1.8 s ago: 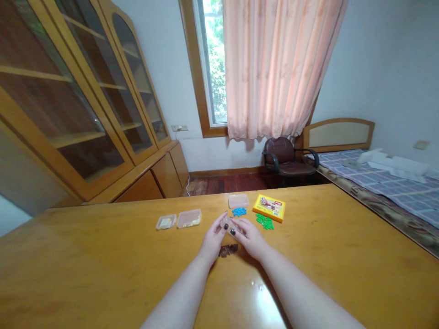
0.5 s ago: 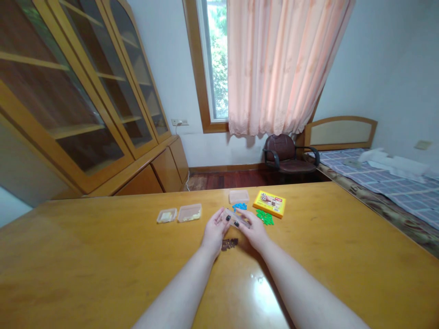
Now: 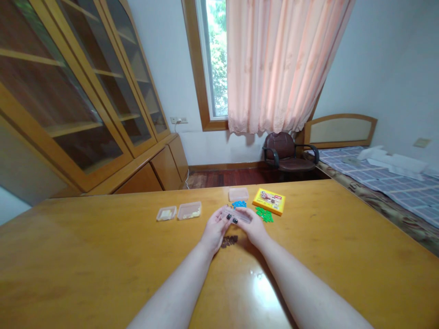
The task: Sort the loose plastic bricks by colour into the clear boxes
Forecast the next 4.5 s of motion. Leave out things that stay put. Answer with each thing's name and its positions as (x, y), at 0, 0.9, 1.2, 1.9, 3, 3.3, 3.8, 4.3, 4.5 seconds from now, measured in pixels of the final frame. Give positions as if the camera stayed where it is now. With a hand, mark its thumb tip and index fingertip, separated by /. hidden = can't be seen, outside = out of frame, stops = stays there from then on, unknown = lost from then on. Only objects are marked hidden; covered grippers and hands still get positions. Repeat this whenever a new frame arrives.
left hand: (229, 216)/(228, 208) (229, 221)/(228, 206) (231, 224)/(231, 207) (226, 215)/(224, 206) (230, 231)/(229, 230) (227, 225)/(226, 228) (223, 222)/(221, 225) (221, 233)/(222, 230) (221, 234)/(223, 231)
right hand: (234, 220)/(236, 210) (250, 204)/(241, 208) (256, 203)/(246, 207) (250, 206)/(241, 208) (257, 205)/(251, 204) (256, 205)/(251, 205) stops

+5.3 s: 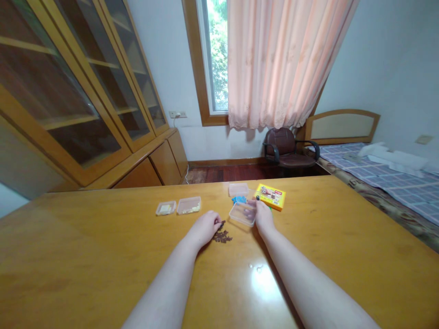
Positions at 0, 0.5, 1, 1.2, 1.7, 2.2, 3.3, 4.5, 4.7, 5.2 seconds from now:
pile of small brown bricks: (222, 235) (222, 236) (222, 236) (222, 236) (224, 235) (224, 221) stops
left hand: (219, 223)/(220, 224) (221, 218)/(223, 217) (220, 220)/(220, 221) (221, 215)/(222, 214) (229, 234)/(217, 215) (219, 214)/(220, 205) (219, 216)/(224, 215) (221, 212)/(224, 214) (223, 215)/(228, 215) (223, 221)/(224, 222)

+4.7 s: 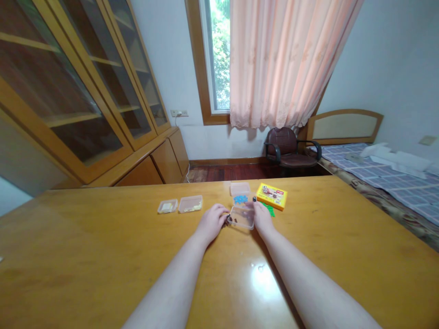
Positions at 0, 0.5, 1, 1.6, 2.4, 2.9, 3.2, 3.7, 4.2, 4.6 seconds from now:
clear plastic box: (241, 217) (244, 214) (243, 214) (245, 214) (245, 212) (245, 214) (240, 219) (246, 212) stops
pile of small brown bricks: (226, 222) (226, 222) (226, 222) (229, 221) (228, 220) (225, 221) (229, 222) (222, 219) (215, 216) (222, 213)
left hand: (225, 213)/(229, 214) (224, 220)/(226, 220) (223, 214)/(225, 215) (227, 221)/(236, 213) (226, 222)/(226, 223) (221, 216)/(222, 216) (227, 216)/(228, 213) (232, 227)/(237, 218) (235, 234)/(228, 214) (226, 221)/(219, 207)
right hand: (252, 201)/(247, 204) (255, 200)/(249, 203) (254, 200)/(248, 203) (256, 199)/(248, 202) (258, 198)/(251, 202) (255, 200)/(250, 203) (250, 201)/(245, 205) (260, 199)/(253, 201) stops

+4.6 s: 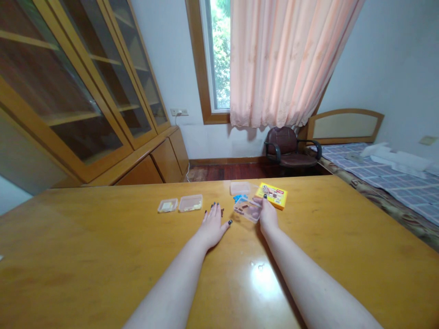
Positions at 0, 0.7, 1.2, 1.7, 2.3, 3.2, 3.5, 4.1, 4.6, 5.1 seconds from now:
clear plastic box: (248, 208) (247, 210) (239, 219) (242, 215) (242, 215) (243, 215) (242, 215) (240, 217) (242, 214) (246, 211)
left hand: (226, 220)/(219, 206) (219, 228)/(219, 226) (219, 213)/(220, 215) (220, 230)/(220, 229) (211, 214)/(210, 216) (217, 224)/(219, 224) (218, 221)/(218, 222) (221, 213)/(226, 207) (222, 216)/(224, 210) (230, 223)/(233, 213)
right hand: (262, 198)/(254, 200) (261, 199)/(254, 200) (251, 201)/(245, 205) (254, 199)/(249, 203) (252, 200)/(247, 204) (255, 200)/(249, 203) (254, 200)/(249, 203) (250, 201)/(245, 205) (254, 200)/(248, 204) (260, 197)/(254, 200)

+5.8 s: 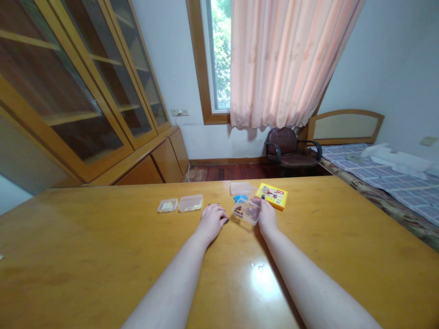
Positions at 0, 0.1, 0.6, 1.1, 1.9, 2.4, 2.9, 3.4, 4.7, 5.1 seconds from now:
clear plastic box: (246, 211) (245, 212) (239, 219) (242, 215) (242, 216) (241, 216) (241, 217) (238, 221) (241, 217) (238, 221)
pile of small brown bricks: hidden hidden hidden (219, 217) (218, 216) (219, 217) (217, 218) (227, 219) (221, 216) (229, 218)
left hand: (226, 219)/(227, 220) (226, 219)/(226, 219) (225, 212)/(228, 206) (215, 212)/(220, 211) (214, 208)/(216, 208) (213, 214)/(221, 212) (211, 212)/(212, 213) (225, 211)/(228, 211) (219, 216)/(220, 217) (226, 213)/(230, 212)
right hand: (260, 198)/(253, 200) (259, 198)/(253, 201) (249, 201)/(244, 206) (255, 199)/(249, 204) (253, 201)/(247, 204) (253, 201)/(247, 204) (253, 201)/(247, 205) (248, 202)/(243, 207) (253, 200)/(246, 204) (248, 202)/(242, 207)

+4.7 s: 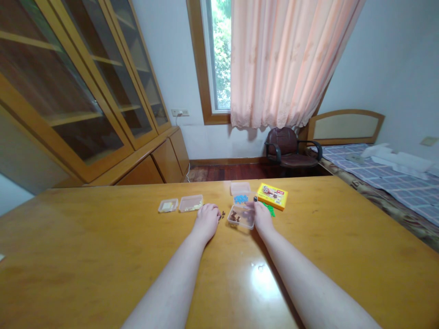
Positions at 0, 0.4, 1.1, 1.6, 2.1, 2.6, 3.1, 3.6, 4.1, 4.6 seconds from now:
pile of small brown bricks: (221, 216) (229, 218) (222, 215) (230, 220) stops
left hand: (219, 216)/(220, 217) (226, 213)/(230, 212) (222, 217)/(221, 217) (227, 214)/(228, 213) (221, 216)/(223, 216) (220, 217)/(219, 217) (228, 214)/(230, 212) (222, 218)/(225, 216) (222, 218)/(223, 218) (222, 212)/(225, 210)

